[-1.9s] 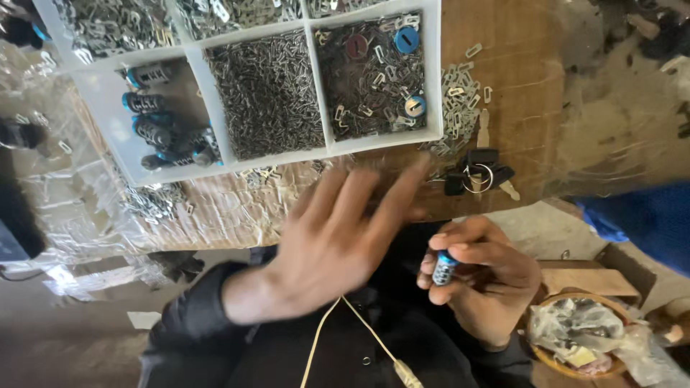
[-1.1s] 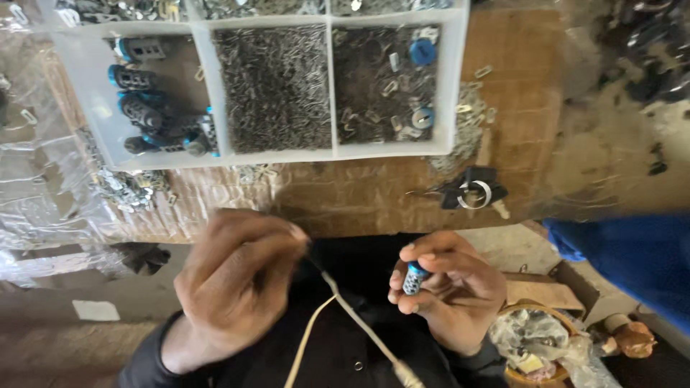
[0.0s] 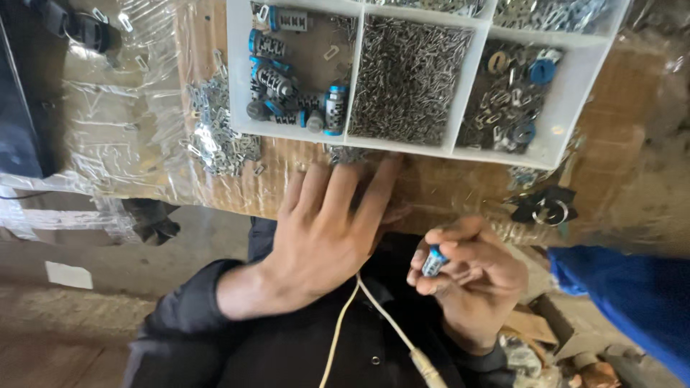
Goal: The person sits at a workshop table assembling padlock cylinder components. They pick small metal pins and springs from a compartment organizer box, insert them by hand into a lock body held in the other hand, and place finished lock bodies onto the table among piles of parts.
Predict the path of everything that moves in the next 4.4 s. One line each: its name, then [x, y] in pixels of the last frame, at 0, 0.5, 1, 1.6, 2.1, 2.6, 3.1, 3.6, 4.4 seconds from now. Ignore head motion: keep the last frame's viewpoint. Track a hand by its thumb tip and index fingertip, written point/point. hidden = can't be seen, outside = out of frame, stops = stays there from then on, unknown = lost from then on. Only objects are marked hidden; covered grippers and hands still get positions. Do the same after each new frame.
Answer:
grey lock cylinder with blue cap: [433, 261] [434, 279] [410, 274] [412, 255] [380, 256] [397, 272] [402, 275] [422, 252] [387, 258]
left hand: [386, 197]/[392, 140] [362, 228]/[363, 192] [350, 261]/[366, 239] [380, 283]/[401, 265] [351, 276]/[373, 270] [379, 291]/[400, 289] [341, 253]/[365, 232] [403, 279]/[419, 262] [355, 279]/[374, 272]
right hand: [425, 279]/[446, 249] [426, 290]/[443, 262] [401, 286]/[420, 256] [405, 275]/[415, 240] [377, 283]/[382, 243] [394, 299]/[401, 267] [399, 292]/[408, 256] [415, 272]/[429, 242] [384, 284]/[395, 249]

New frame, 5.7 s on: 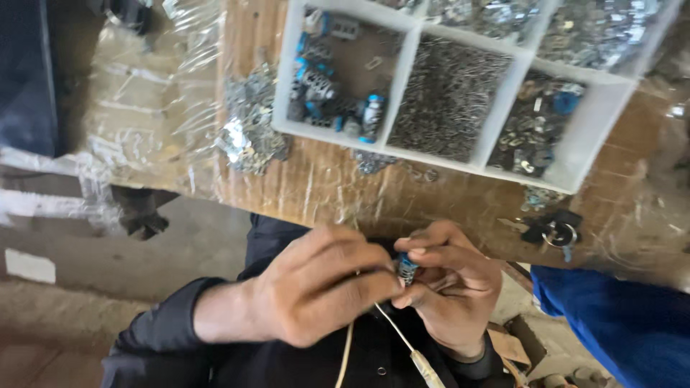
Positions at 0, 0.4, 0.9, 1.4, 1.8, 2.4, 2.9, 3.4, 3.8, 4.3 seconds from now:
grey lock cylinder with blue cap: [405, 269] [364, 268] [413, 266] [396, 254] [374, 263] hidden hidden hidden [389, 285] [492, 332]
left hand: [378, 292]/[389, 271] [337, 259]/[331, 236] [273, 245]/[304, 218] [381, 274]/[385, 272] [335, 266]/[356, 251] outside outside outside outside/[515, 378] [526, 235]/[526, 221]
right hand: [404, 291]/[413, 250] [375, 296]/[374, 249] [415, 286]/[423, 241] [386, 281]/[403, 240] [376, 281]/[375, 248] [452, 289]/[416, 258] [408, 277]/[396, 261] [416, 302]/[392, 274] [378, 292]/[386, 280] [475, 336]/[488, 326]

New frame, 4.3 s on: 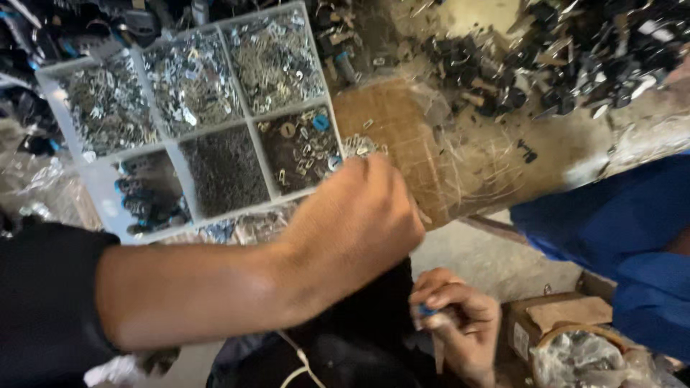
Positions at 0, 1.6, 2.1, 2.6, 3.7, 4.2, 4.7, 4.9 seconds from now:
grey lock cylinder with blue cap: [427, 313] hidden hidden [459, 110] stops
black-headed keys on a ring: hidden [321, 283] [592, 137] hidden [427, 102] stops
grey lock cylinder with blue cap: [185, 205] [185, 205] [185, 205] [205, 199] [310, 148] [289, 171] [280, 175] [274, 178]
left hand: [369, 222]/[361, 212] [268, 333]/[286, 284] [150, 207]/[149, 160] [206, 217]/[198, 200] [240, 179]/[231, 171] [246, 181]/[232, 160] [238, 185]/[224, 173] [237, 190]/[223, 175]
right hand: [427, 323]/[432, 308] [326, 298]/[322, 249] [538, 152]/[573, 128] [346, 149]/[355, 118] [309, 174]/[309, 120] [287, 191]/[279, 143] [281, 190]/[263, 151] [275, 189]/[258, 159]

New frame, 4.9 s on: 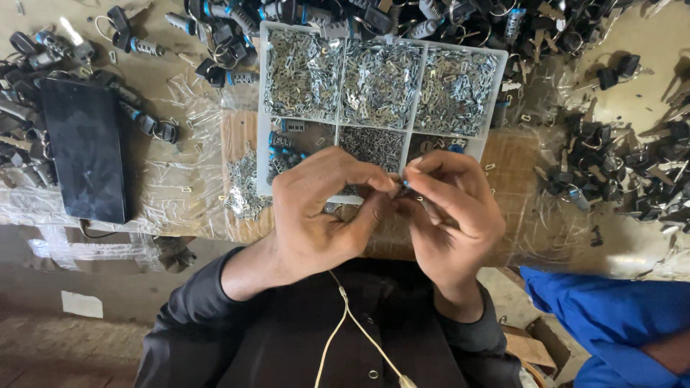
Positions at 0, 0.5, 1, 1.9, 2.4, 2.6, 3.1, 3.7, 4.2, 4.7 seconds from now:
grey lock cylinder with blue cap: [401, 186] [416, 167] [412, 176] [415, 179] [419, 174] [415, 174] [408, 181] [423, 168] [421, 174] [416, 178]
left hand: [381, 192]/[382, 182] [373, 164]/[370, 151] [397, 182]/[394, 169] [389, 178]/[391, 161] [389, 162]/[384, 152] [386, 179]/[384, 168] [392, 180]/[378, 174] [388, 177]/[393, 161] [386, 169]/[383, 156] [386, 188]/[387, 172]
right hand: [396, 195]/[409, 176] [403, 184]/[428, 151] [401, 193]/[425, 168] [405, 194]/[431, 168] [406, 192]/[432, 162] [404, 194]/[431, 163] [401, 195]/[420, 176] [410, 187]/[438, 161] [407, 190]/[433, 166] [402, 194]/[428, 169]

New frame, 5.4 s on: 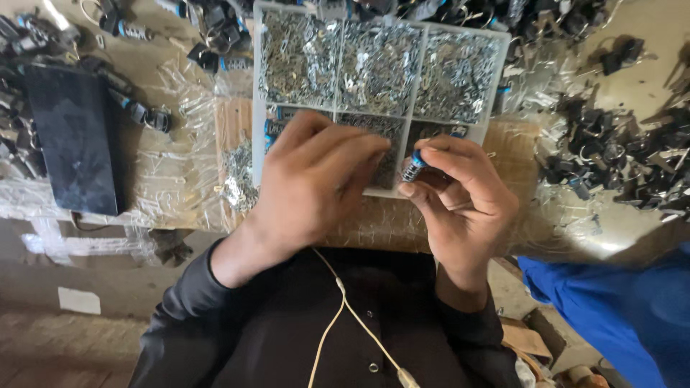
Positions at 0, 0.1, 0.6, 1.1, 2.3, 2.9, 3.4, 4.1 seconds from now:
grey lock cylinder with blue cap: [413, 166] [415, 164] [419, 161] [424, 159] [399, 201] [417, 167] [414, 174] [414, 164]
left hand: [382, 165]/[383, 147] [379, 153]/[378, 141] [383, 173]/[385, 159] [384, 156]/[378, 140] [384, 201]/[388, 185] [380, 178]/[390, 162] [389, 187]/[394, 171] [392, 168]/[393, 156]
right hand: [403, 183]/[423, 156] [406, 179]/[428, 153] [408, 180]/[434, 152] [408, 177]/[437, 149] [402, 196]/[415, 184] [408, 182]/[430, 157] [404, 189]/[425, 167] [402, 177]/[427, 151]

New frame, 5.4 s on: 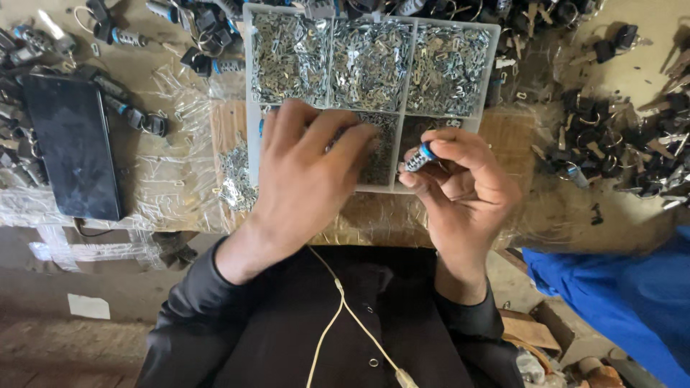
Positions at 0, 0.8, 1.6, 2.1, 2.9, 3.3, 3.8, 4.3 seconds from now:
grey lock cylinder with blue cap: [418, 158] [412, 162] [406, 166] [407, 164] [405, 175] [419, 159] [445, 267] [445, 274]
left hand: [371, 152]/[370, 139] [393, 164]/[387, 145] [386, 166]/[380, 152] [387, 167]/[376, 158] [389, 173]/[377, 159] [352, 144]/[364, 128] [436, 221]/[448, 210] [525, 131]/[532, 127]
right hand: [406, 175]/[434, 149] [403, 174]/[422, 155] [393, 178]/[418, 156] [395, 180]/[419, 155] [392, 181]/[420, 173] [403, 177]/[433, 145] [434, 276]/[456, 257] [433, 282]/[454, 272]

